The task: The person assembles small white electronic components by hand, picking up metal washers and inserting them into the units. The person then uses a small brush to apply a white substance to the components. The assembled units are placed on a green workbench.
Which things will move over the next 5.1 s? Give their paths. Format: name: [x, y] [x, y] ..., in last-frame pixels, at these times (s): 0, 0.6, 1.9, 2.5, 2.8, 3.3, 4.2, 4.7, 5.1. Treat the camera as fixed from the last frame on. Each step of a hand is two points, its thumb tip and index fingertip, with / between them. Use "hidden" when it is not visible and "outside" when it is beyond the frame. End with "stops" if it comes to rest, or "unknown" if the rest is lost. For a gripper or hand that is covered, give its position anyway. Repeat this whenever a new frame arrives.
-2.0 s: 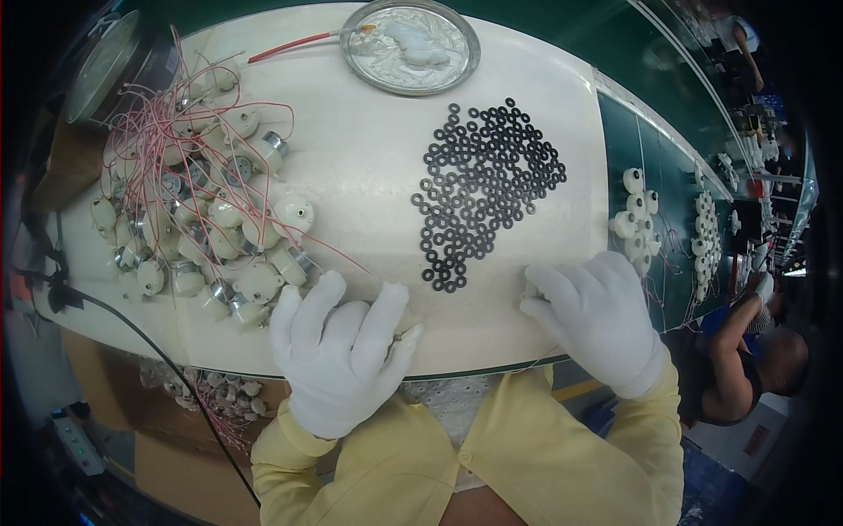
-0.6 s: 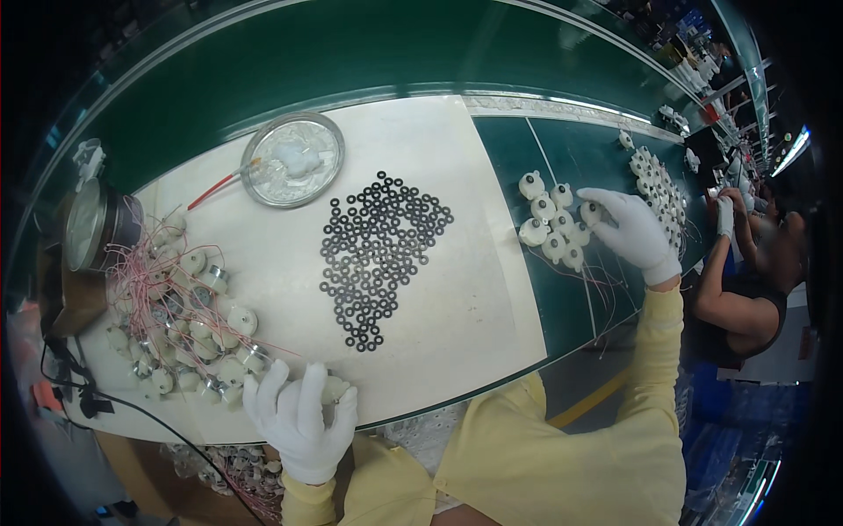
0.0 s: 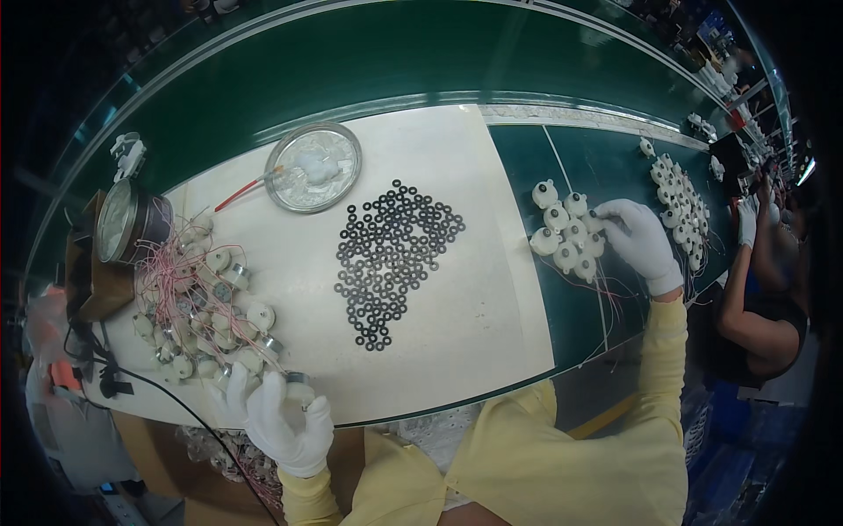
white geared motor with red wires: [298, 393] [405, 439] [449, 328] [425, 340] [441, 348] [481, 312] [566, 175] [563, 180] [560, 185]
white geared motor with red wires: hidden [268, 391] [295, 372] [303, 376] [307, 377] [313, 380] [313, 379] [299, 378] [267, 365]
left hand: [319, 400]/[272, 371] [425, 483]/[381, 424] [343, 374]/[329, 342] [347, 374]/[328, 341] [342, 376]/[322, 341] [336, 379]/[318, 344] [319, 378]/[302, 345] [316, 384]/[283, 330] [288, 394]/[267, 309]
right hand: [609, 223]/[602, 207] [398, 452]/[397, 443] [448, 329]/[435, 307] [425, 352]/[411, 331] [442, 361]/[437, 341] [507, 292]/[499, 263] [581, 187]/[552, 173] [500, 238]/[461, 189] [292, 385]/[233, 312]

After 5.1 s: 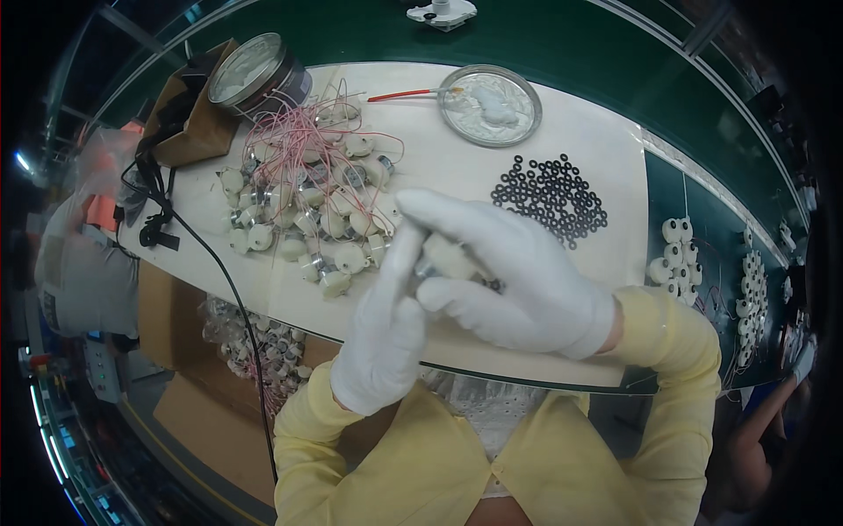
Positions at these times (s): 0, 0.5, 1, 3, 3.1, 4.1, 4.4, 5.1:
white geared motor with red wires: [448, 260] [590, 344] [597, 335] [556, 284] [556, 285] [563, 320] [679, 344] [689, 311]
white geared motor with red wires: [386, 210] [370, 201] hidden [428, 299] [428, 299] [420, 302] [410, 299] [405, 322]
left hand: [426, 305]/[419, 211] [393, 243]/[388, 204] [393, 225]/[400, 196] [432, 301]/[429, 256] [433, 302]/[428, 256] [420, 315]/[412, 273] [419, 310]/[403, 279] [427, 346]/[387, 271]
right hand: [426, 299]/[405, 192] [586, 387]/[561, 330] [583, 350]/[579, 313] [567, 289]/[562, 281] [566, 290]/[563, 282] [553, 338]/[572, 305] [657, 348]/[678, 327] [573, 376]/[604, 337]

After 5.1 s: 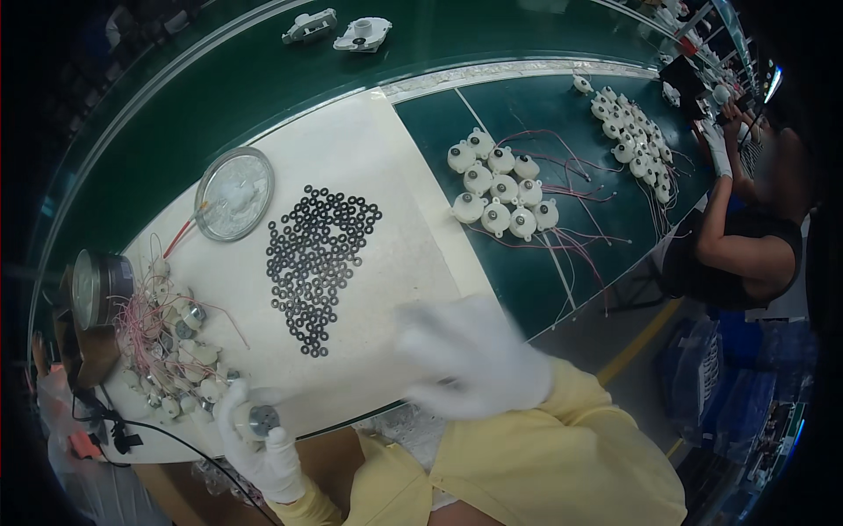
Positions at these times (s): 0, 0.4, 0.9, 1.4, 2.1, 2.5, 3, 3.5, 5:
white geared motor with red wires: [257, 421] [381, 428] [398, 379] [507, 289] [419, 327] [408, 305] [401, 315] [364, 326] [444, 284]
white geared motor with red wires: [229, 384] [229, 384] [229, 384] [229, 384] [230, 384] [233, 387] [236, 392] [239, 396] [291, 406]
left hand: [281, 429]/[238, 386] [421, 453]/[373, 405] [416, 413]/[388, 385] [334, 390]/[332, 375] [252, 391]/[236, 372] [249, 399]/[230, 368] [251, 401]/[232, 374] [252, 396]/[225, 374] [311, 400]/[282, 376]
right hand: [425, 379]/[411, 337] [365, 436]/[340, 402] [433, 355]/[364, 324] [513, 223]/[481, 285] [417, 348]/[386, 307] [411, 328]/[391, 278] [399, 293]/[385, 294] [379, 326]/[350, 317] [457, 276]/[442, 246]

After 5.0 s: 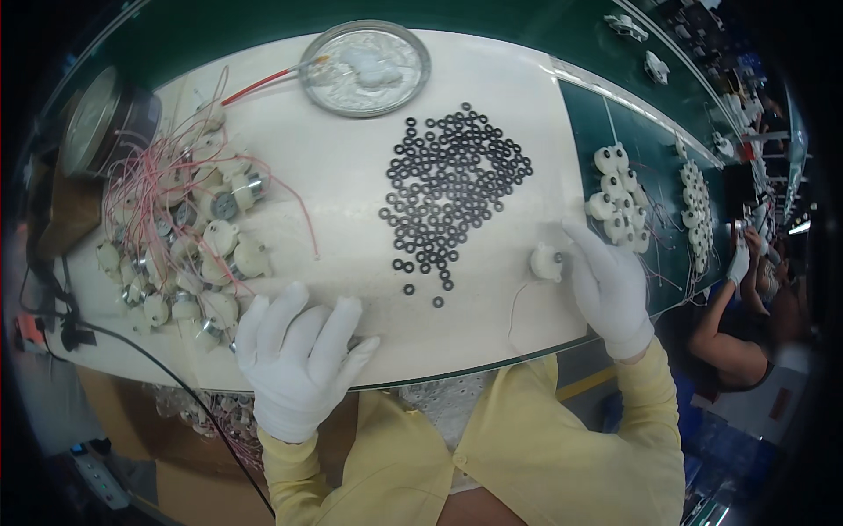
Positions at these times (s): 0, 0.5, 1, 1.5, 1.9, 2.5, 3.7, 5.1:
white geared motor with red wires: [547, 263] [646, 258] [650, 225] stops
white geared motor with red wires: [348, 346] [330, 342] [325, 335] [326, 348] [281, 325] [649, 308] [500, 255] [470, 251]
white geared motor with red wires: [252, 258] [252, 258] [252, 258] [252, 258] [252, 258] [252, 258] [263, 274] hidden
left hand: [360, 340]/[348, 304] [347, 337]/[329, 302] [334, 329]/[321, 293] [344, 339]/[315, 301] [240, 405]/[192, 267] [288, 344]/[268, 322] [261, 299]/[274, 252] [281, 309]/[286, 272]
right hand: [561, 260]/[562, 228] [630, 271]/[636, 238] [660, 218]/[657, 187] [649, 217]/[648, 199] [322, 344]/[252, 316] [671, 329]/[593, 283] [502, 248]/[488, 232] [489, 262]/[474, 242]

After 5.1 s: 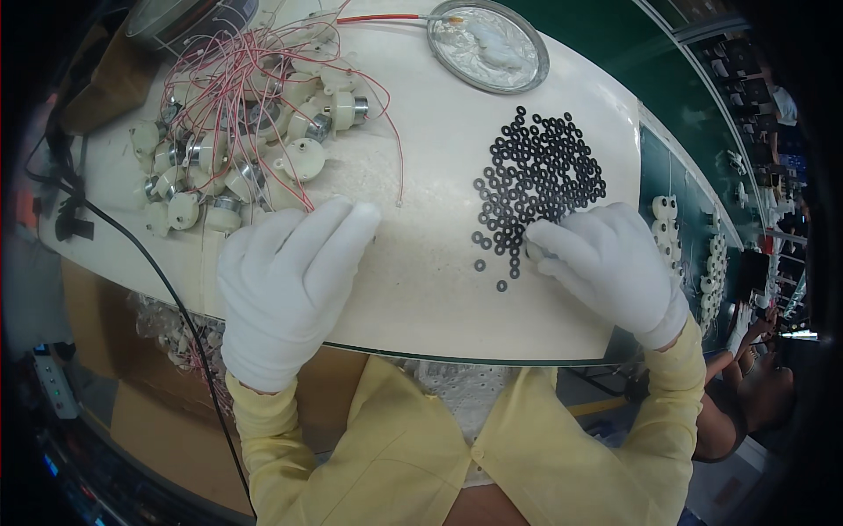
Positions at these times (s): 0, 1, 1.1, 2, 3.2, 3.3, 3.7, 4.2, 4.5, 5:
white geared motor with red wires: [537, 247] [583, 289] [587, 279] [615, 206] [649, 214] stops
white geared motor with red wires: hidden [346, 241] [348, 241] [341, 238] [339, 222] [357, 222] [327, 312] [645, 329] [556, 280] [547, 275]
white geared motor with red wires: [303, 159] [303, 159] [303, 159] [303, 159] [303, 159] [303, 159] [287, 195] [273, 233] hidden hidden
left hand: [331, 250]/[361, 210] [325, 238]/[352, 204] [323, 236]/[351, 202] [324, 237]/[345, 207] [344, 233]/[334, 182] [355, 230]/[332, 182] [342, 283]/[240, 158] [292, 291]/[270, 252] [372, 281]/[396, 251] [400, 283]/[397, 224]
right hand: [548, 263]/[543, 240] [582, 353]/[590, 328] [572, 323]/[582, 294] [610, 206]/[622, 203] [707, 208]/[716, 173] [688, 222]/[697, 178] [363, 309]/[265, 208] [620, 359]/[592, 302] [551, 299]/[548, 260] [557, 280]/[538, 252]

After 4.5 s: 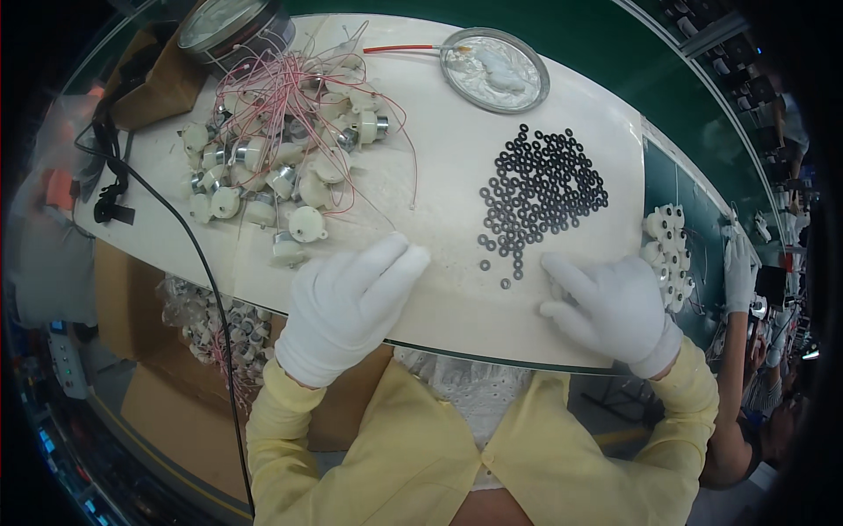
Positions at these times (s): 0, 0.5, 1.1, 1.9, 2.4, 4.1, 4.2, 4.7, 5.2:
white geared motor with red wires: [561, 287] [550, 279] [532, 280] [529, 309] [570, 288] [679, 277] [679, 278] [674, 275] hidden
white geared motor with red wires: hidden hidden hidden hidden [376, 291] [359, 270] stops
left hand: [388, 280]/[409, 250] [413, 284]/[411, 226] [414, 286]/[411, 227] [409, 285]/[410, 230] [395, 279]/[399, 230] [375, 277]/[373, 220] stops
right hand: [557, 307]/[553, 268] [560, 284]/[542, 259] [530, 292]/[535, 260] [524, 317]/[548, 310] [584, 276]/[590, 252] [693, 287]/[690, 283] [692, 289]/[690, 284] [685, 286]/[688, 260] [685, 293]/[696, 264]

